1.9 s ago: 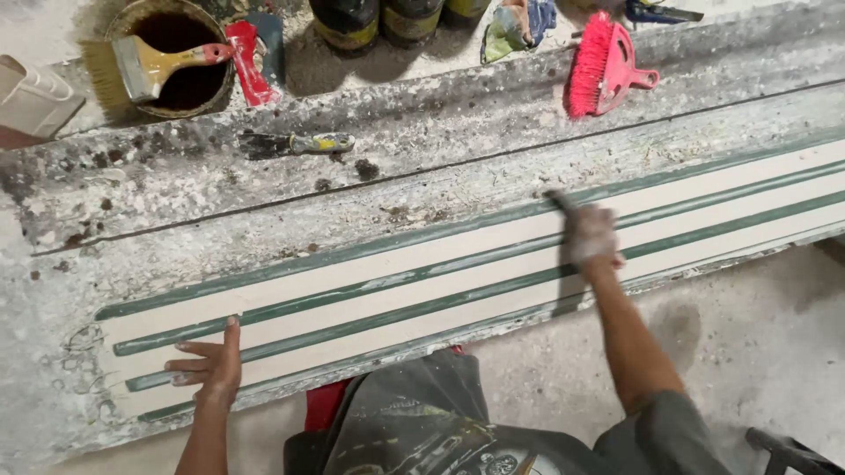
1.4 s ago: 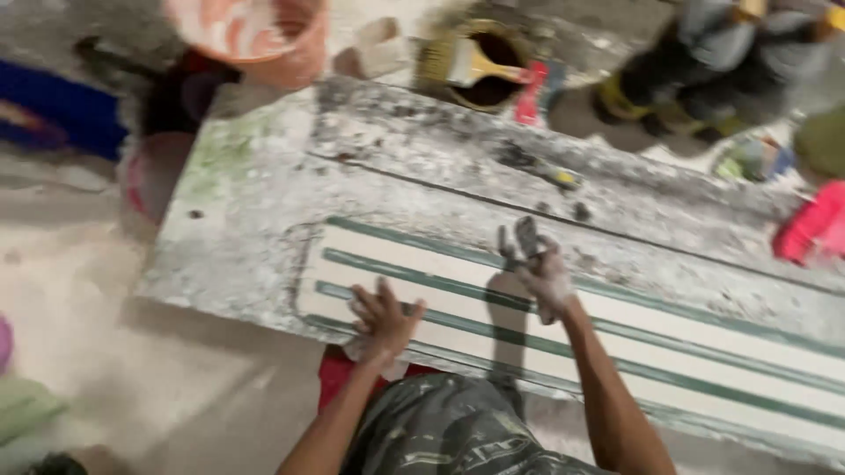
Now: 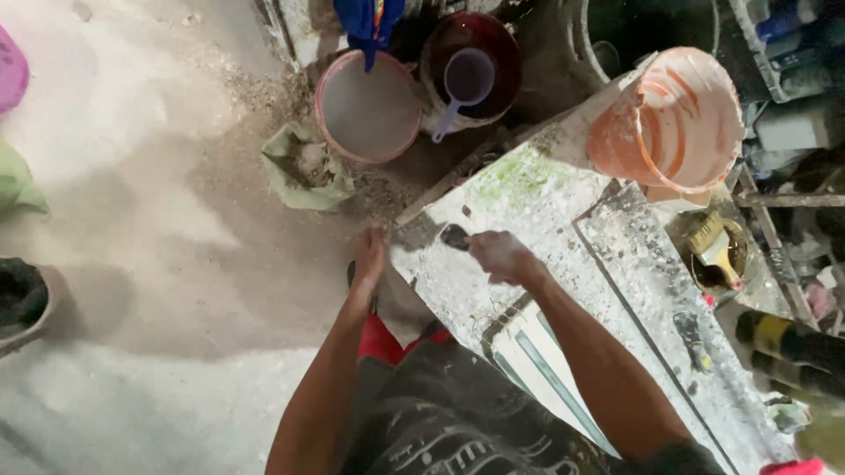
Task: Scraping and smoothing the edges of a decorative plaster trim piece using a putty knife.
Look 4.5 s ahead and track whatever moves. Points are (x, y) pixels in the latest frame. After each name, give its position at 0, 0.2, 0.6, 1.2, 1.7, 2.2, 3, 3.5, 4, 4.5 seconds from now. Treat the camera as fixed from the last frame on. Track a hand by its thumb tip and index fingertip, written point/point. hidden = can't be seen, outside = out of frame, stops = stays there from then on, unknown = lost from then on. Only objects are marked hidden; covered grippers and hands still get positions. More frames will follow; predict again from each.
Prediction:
putty knife: (453, 236) (470, 192) (465, 194) (429, 251) (507, 371) (571, 434) outside (534, 397) (535, 406) (515, 377)
left hand: (374, 225)/(383, 227) (368, 222)/(376, 225) (355, 220)/(362, 223) (337, 233)/(330, 234) (359, 266)/(356, 283) (532, 345)/(528, 328) (617, 438)/(619, 430) (510, 332)/(503, 307) (492, 335)/(483, 328) (508, 341)/(500, 328)
right hand: (496, 275)/(479, 248) (463, 219)/(471, 218) (455, 216)/(456, 217) (445, 284)/(436, 263) (504, 393)/(514, 386) (568, 454)/(572, 436) outside (538, 420)/(538, 397) (537, 425)/(541, 417) (509, 400)/(517, 388)

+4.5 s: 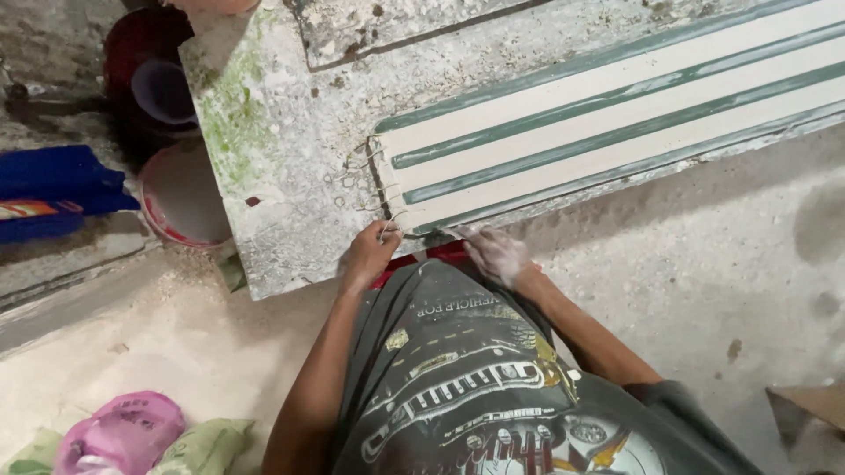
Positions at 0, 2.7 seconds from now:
putty knife: (456, 232) (700, 164)
left hand: (399, 235)/(395, 226) (485, 154)/(444, 131)
right hand: (472, 252)/(470, 235) (679, 187)/(680, 189)

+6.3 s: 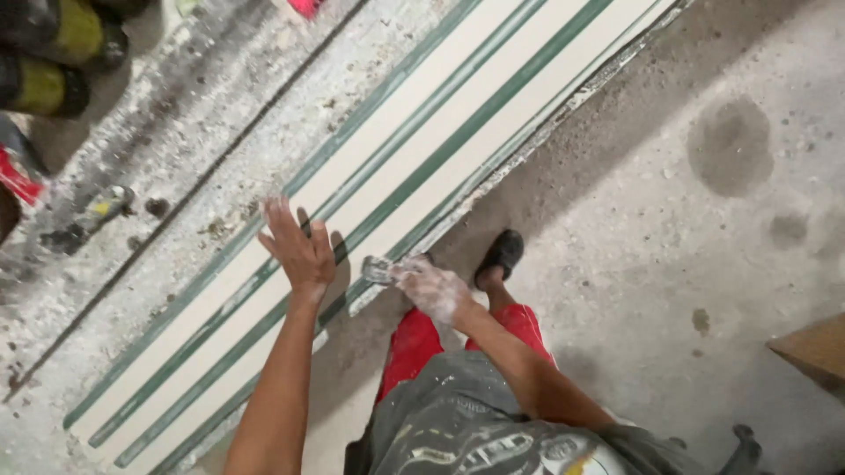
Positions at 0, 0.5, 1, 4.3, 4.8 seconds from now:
putty knife: (379, 270) (408, 241) (452, 218) (587, 69) (597, 60)
left hand: (318, 221)/(281, 197) (363, 191)/(327, 168) (363, 193)/(329, 171) (444, 103)/(409, 76) (449, 103)/(413, 74)
right hand: (424, 281)/(417, 263) (448, 251)/(440, 237) (480, 225)/(469, 221) (641, 111)/(582, 101) (582, 81)/(592, 66)

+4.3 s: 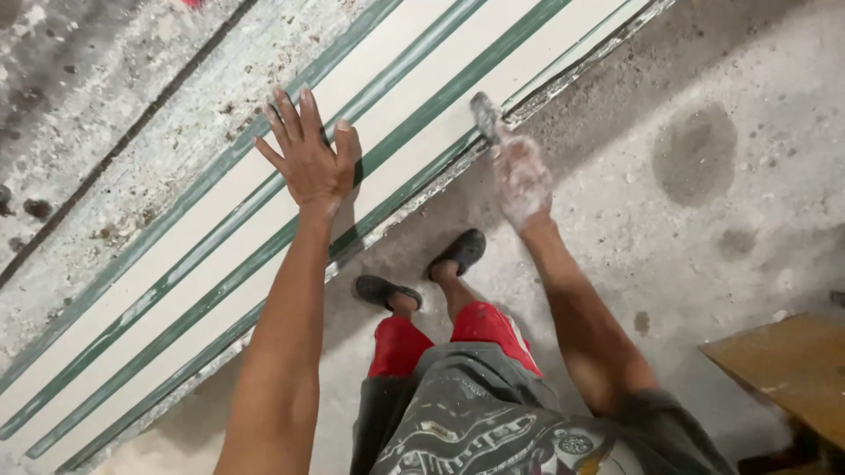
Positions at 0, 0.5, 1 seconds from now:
putty knife: (486, 117) (505, 102) (489, 110)
right hand: (536, 172)/(481, 150) (491, 121)/(495, 111) (510, 167)/(504, 134)

